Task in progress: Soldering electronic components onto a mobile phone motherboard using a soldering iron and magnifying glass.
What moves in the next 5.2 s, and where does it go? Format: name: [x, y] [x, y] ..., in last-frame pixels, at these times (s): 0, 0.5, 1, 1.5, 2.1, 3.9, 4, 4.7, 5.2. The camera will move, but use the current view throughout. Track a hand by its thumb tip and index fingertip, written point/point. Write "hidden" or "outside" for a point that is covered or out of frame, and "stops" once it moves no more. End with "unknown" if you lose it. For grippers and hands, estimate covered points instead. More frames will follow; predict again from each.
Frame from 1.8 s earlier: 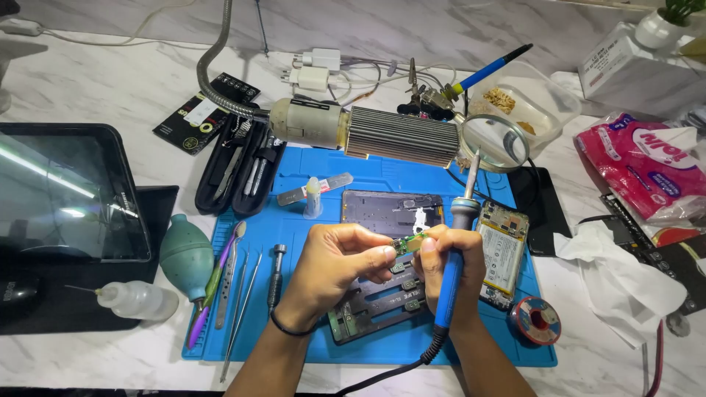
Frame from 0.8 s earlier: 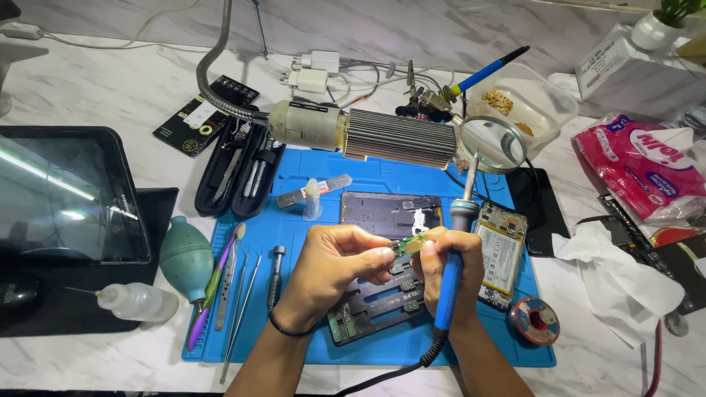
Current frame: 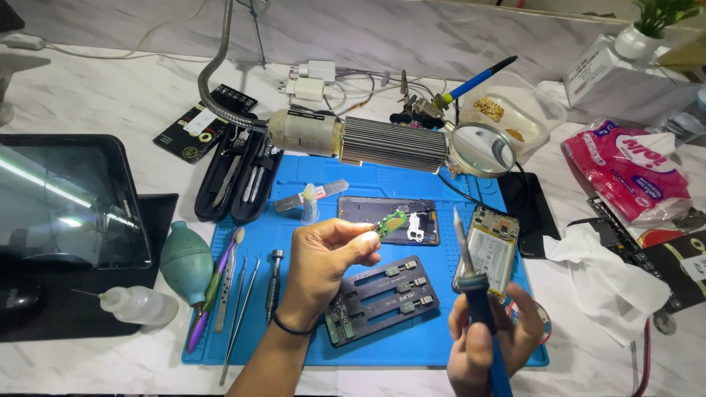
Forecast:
blue-handled soldering iron: [479, 303] [430, 319] [479, 316] [477, 321] [450, 339] hidden hidden [563, 368] [523, 361]
right hand: [480, 324]/[509, 285] [430, 348]/[445, 333] [507, 341]/[502, 323] [496, 319]/[464, 333] [440, 357]/[466, 352] unknown

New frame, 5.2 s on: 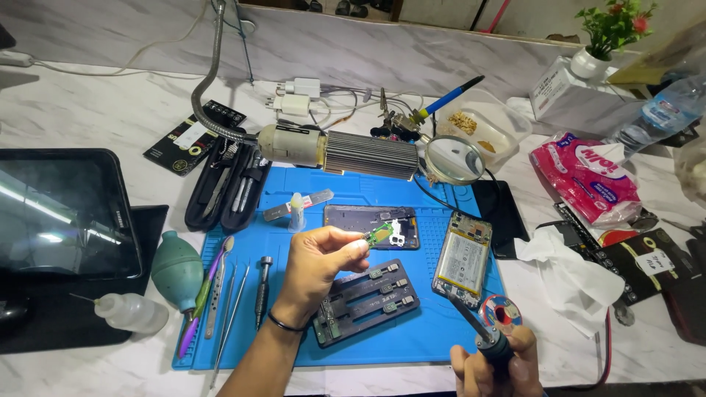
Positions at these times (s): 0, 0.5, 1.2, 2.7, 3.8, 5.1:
blue-handled soldering iron: [495, 348] [437, 312] [417, 309] [411, 305] stops
right hand: [517, 360]/[508, 348] [433, 324]/[447, 320] [417, 325]/[427, 316] [410, 320]/[419, 313] stops

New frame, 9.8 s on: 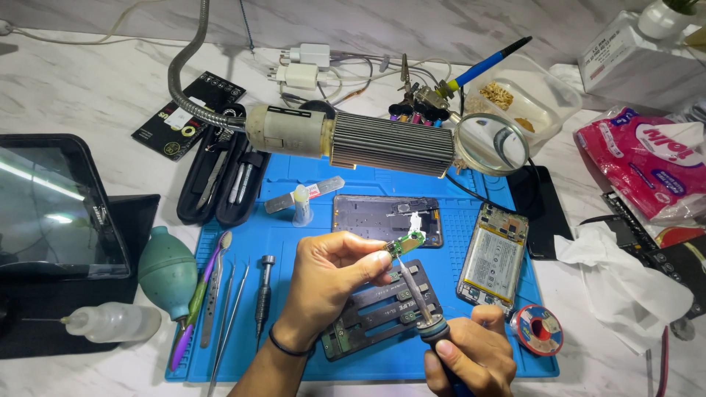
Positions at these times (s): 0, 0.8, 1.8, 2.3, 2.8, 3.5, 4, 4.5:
right hand: [431, 346]/[442, 344] [431, 343]/[441, 343] [440, 353]/[452, 350] [444, 355]/[458, 349] [445, 354]/[457, 347] [441, 357]/[452, 346] stops

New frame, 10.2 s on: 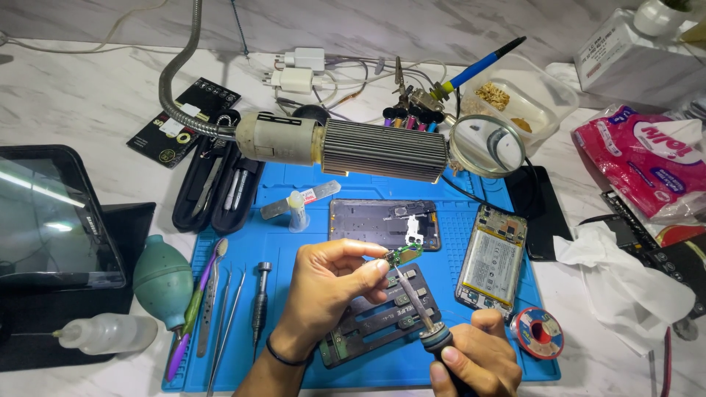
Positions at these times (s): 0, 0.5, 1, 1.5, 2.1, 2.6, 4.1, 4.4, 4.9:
blue-handled soldering iron: [437, 340] [450, 344] [458, 342] [457, 343] [460, 340] [482, 336] [447, 347] stops
small green circuit board: [404, 255] [400, 253] [406, 259] [406, 262] [405, 257] [396, 248] [398, 345] stops
left hand: [388, 267]/[390, 257] [382, 265]/[387, 255] [385, 269]/[390, 259] [387, 272]/[392, 260] [384, 268]/[388, 258] [381, 262]/[383, 251] [389, 356]/[388, 349] [384, 355]/[382, 343] [383, 354]/[382, 338]
right hand: [437, 359]/[447, 353] [452, 361]/[467, 350] [457, 360]/[474, 345] [455, 362]/[475, 347] [460, 359]/[473, 343] [473, 359]/[485, 344] [424, 346]/[421, 345] [413, 344]/[419, 353] [416, 346]/[417, 351]

